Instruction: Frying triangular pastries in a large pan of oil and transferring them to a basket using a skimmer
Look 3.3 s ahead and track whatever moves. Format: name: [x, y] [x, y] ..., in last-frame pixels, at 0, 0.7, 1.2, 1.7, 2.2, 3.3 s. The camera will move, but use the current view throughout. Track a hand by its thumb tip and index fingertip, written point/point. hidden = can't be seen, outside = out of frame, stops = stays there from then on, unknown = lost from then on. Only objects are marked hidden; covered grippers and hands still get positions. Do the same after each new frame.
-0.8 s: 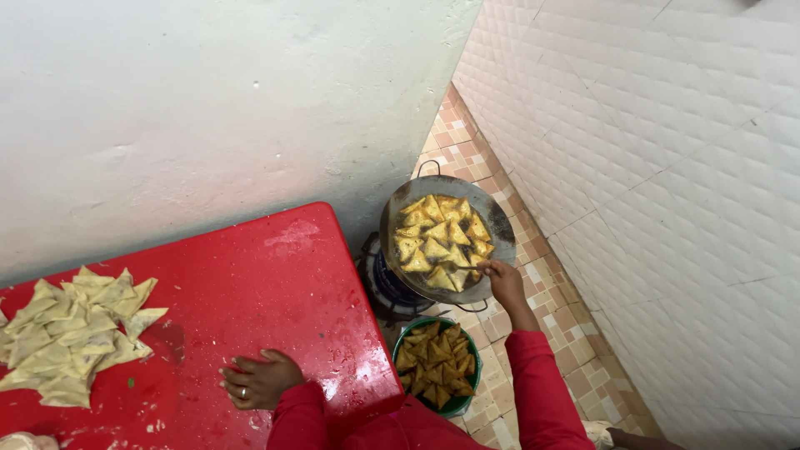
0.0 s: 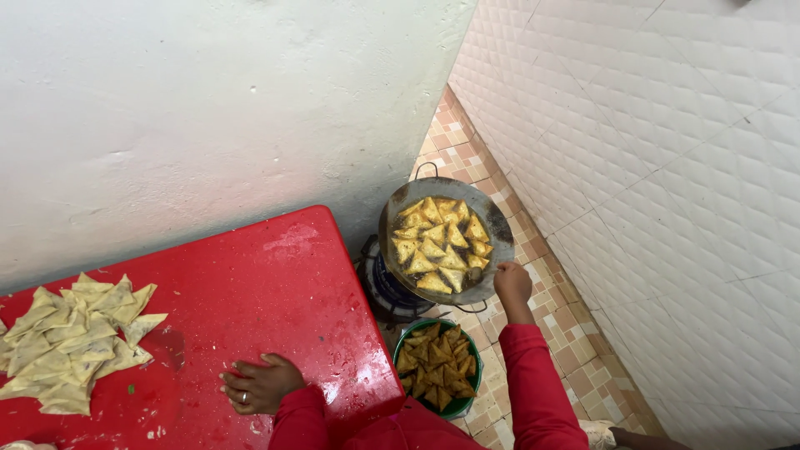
thin metal utensil: [488, 269] [475, 250] [471, 274] [476, 257] [476, 243] [475, 256]
right hand: [505, 275]/[495, 266] [486, 257]/[483, 252] [485, 269]/[476, 266] [493, 256]/[485, 250] [484, 248]/[481, 243] [484, 257]/[480, 255]

